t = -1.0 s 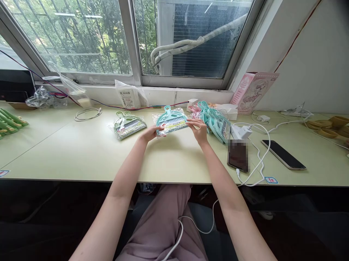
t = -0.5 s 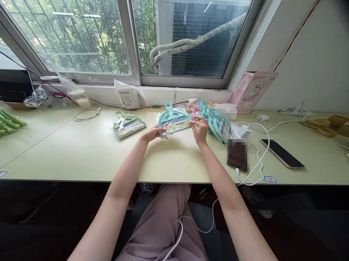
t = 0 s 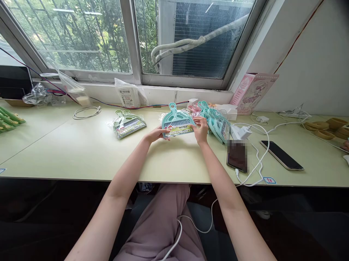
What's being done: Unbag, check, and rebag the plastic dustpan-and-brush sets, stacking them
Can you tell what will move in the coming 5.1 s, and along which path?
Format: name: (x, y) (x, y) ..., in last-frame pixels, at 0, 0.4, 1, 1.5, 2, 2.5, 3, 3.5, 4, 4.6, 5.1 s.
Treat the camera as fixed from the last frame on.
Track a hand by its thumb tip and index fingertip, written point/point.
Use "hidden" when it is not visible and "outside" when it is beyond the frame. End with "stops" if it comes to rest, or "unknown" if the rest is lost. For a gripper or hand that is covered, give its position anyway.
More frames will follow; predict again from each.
left hand: (170, 132)/(171, 128) (172, 132)/(173, 128) (173, 124)/(168, 114) (173, 121)/(175, 122) (169, 119)/(172, 121) (172, 130)/(171, 131) (176, 136)/(174, 137) (174, 134)/(172, 136) (174, 134)/(173, 134) (167, 133)/(166, 133) (165, 130)/(164, 128)
right hand: (190, 122)/(193, 119) (188, 122)/(188, 124) (192, 121)/(193, 121) (192, 121)/(194, 118) (183, 126)/(188, 118) (185, 136)/(186, 134) (184, 134)/(185, 135) stops

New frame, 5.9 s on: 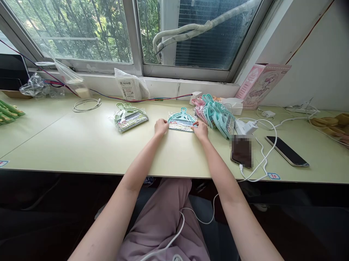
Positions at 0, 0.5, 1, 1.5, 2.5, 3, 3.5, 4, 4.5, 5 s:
bagged teal dustpan-and-brush set: (182, 121) (182, 120) (182, 121) (183, 121) (180, 119) (180, 118) (179, 119) (178, 119) (153, 105) (144, 109)
left hand: (167, 126)/(169, 124) (167, 124)/(167, 125) (165, 125)/(166, 125) (169, 123)/(170, 115) (176, 129)/(176, 122) (174, 127)/(174, 122) (166, 122)/(164, 121) (167, 126)/(168, 124) (150, 114)/(151, 111) unknown
right hand: (192, 127)/(193, 126) (196, 127)/(197, 122) (197, 129)/(196, 132) (195, 129)/(195, 133) (175, 132)/(181, 123) (176, 131)/(182, 123) (177, 135)/(178, 126) (177, 136)/(176, 125) (184, 131)/(187, 120) (184, 130)/(185, 125)

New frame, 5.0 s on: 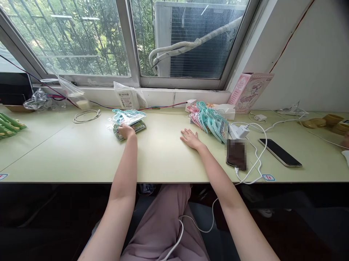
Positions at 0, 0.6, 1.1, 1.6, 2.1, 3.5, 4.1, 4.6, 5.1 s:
bagged teal dustpan-and-brush set: (141, 118) (129, 124) stops
teal plastic dustpan: (215, 123) (215, 123) (215, 122) (215, 122) (213, 124) (166, 129) (167, 131) (165, 130) (164, 129)
small teal brush: hidden hidden (216, 123) (216, 123) (214, 124) (167, 129) (168, 130) (166, 129) (165, 128)
clear plastic bag: hidden hidden (216, 124) (216, 123) (214, 125) (167, 130) (167, 131) (166, 130) (165, 130)
colorful paper label card: hidden hidden hidden (224, 133) (221, 135) (174, 131) (175, 135) (173, 134) (171, 132)
right hand: (181, 137)/(181, 132) (181, 137)/(181, 131) (211, 127)/(211, 116) (208, 127)/(211, 118) (204, 126)/(205, 118) (175, 135)/(172, 135) (175, 137)/(171, 138) (176, 135)/(172, 137) (178, 134)/(172, 135)

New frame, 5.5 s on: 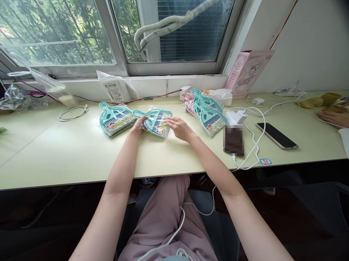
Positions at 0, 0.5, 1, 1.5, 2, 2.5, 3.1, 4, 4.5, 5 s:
teal plastic dustpan: (155, 122) (156, 121) (157, 121) (159, 120) (161, 119) (161, 118) (161, 119) (161, 118) (161, 119) (166, 119)
small teal brush: (157, 121) (158, 121) (158, 120) (161, 120) (163, 119) (163, 118) (163, 119) (162, 118) (162, 119) (167, 119)
clear plastic bag: (157, 123) (158, 122) (158, 122) (161, 121) (163, 120) (163, 119) (163, 119) (162, 118) (162, 118) (165, 119)
colorful paper label card: (162, 125) (164, 125) (165, 124) (167, 122) (171, 122) (170, 121) (171, 121) (167, 121) (167, 122) (172, 122)
left hand: (148, 118)/(148, 119) (148, 118)/(148, 118) (149, 117)/(148, 118) (150, 117)/(150, 118) (154, 116)/(154, 117) (154, 117)/(156, 117) (155, 117)/(156, 118) (154, 117)/(155, 118) (155, 117)/(156, 118) (162, 125)/(161, 124)
right hand: (174, 127)/(164, 127) (174, 125)/(172, 128) (177, 124)/(167, 122) (176, 121)/(175, 120) (175, 120)/(176, 120) (173, 122)/(176, 118) (175, 121)/(175, 116) (172, 121)/(174, 116) (170, 126)/(174, 116) (173, 123)/(180, 113)

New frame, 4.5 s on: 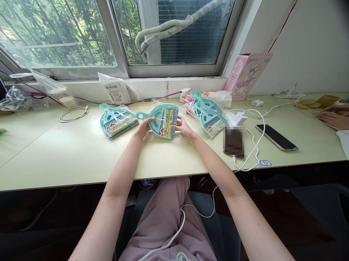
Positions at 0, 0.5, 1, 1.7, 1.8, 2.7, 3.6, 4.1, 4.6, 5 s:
teal plastic dustpan: (161, 120) (166, 121) (175, 116) (174, 116) (173, 117) (175, 118) (176, 116) (173, 113) (166, 119) (163, 125)
small teal brush: (162, 120) (167, 121) (176, 116) (175, 116) (174, 117) (177, 118) (177, 116) (174, 113) (165, 120) (163, 126)
clear plastic bag: (162, 120) (165, 120) (173, 115) (169, 115) (166, 115) (143, 127) (122, 118) stops
colorful paper label card: (167, 123) (172, 123) (181, 118) (179, 118) (180, 119) (182, 119) (182, 117) (181, 114) (190, 115) (185, 122)
left hand: (155, 118)/(156, 119) (162, 126)/(162, 125) (161, 123)/(162, 125) (151, 115)/(151, 116) (145, 111)/(146, 112) (128, 113)/(131, 115) (157, 114)/(144, 103) (163, 113)/(158, 113) (157, 113)/(157, 114) (156, 114)/(157, 119)
right hand: (170, 127)/(174, 118) (174, 124)/(180, 114) (180, 119)/(190, 110) (179, 120)/(188, 110) (179, 120)/(187, 110) (182, 120)/(190, 110) (182, 118)/(190, 109) (181, 116)/(189, 107) (186, 116)/(188, 116) (186, 122)/(186, 115)

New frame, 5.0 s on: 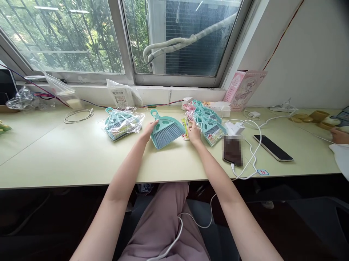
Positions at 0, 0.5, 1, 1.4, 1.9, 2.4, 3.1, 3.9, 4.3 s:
teal plastic dustpan: (166, 130) (169, 141) (169, 143) (171, 145) (168, 136) (158, 141) stops
small teal brush: (165, 131) (169, 140) (169, 141) (171, 140) (196, 130) (185, 143) stops
colorful paper label card: (186, 128) hidden hidden hidden hidden (173, 132) stops
left hand: (159, 120)/(160, 125) (167, 128)/(167, 132) (171, 131)/(170, 135) (172, 129)/(169, 135) (164, 124)/(164, 129) (159, 129)/(156, 133) (154, 120)/(158, 123) (142, 113)/(149, 111) (157, 128)/(155, 127)
right hand: (187, 129)/(188, 123) (179, 128)/(176, 129) (173, 132)/(174, 137) (175, 130)/(176, 137) (195, 115)/(192, 127) (185, 130)/(187, 133) (191, 122)/(189, 128) (195, 118)/(189, 122) (190, 134)/(185, 134)

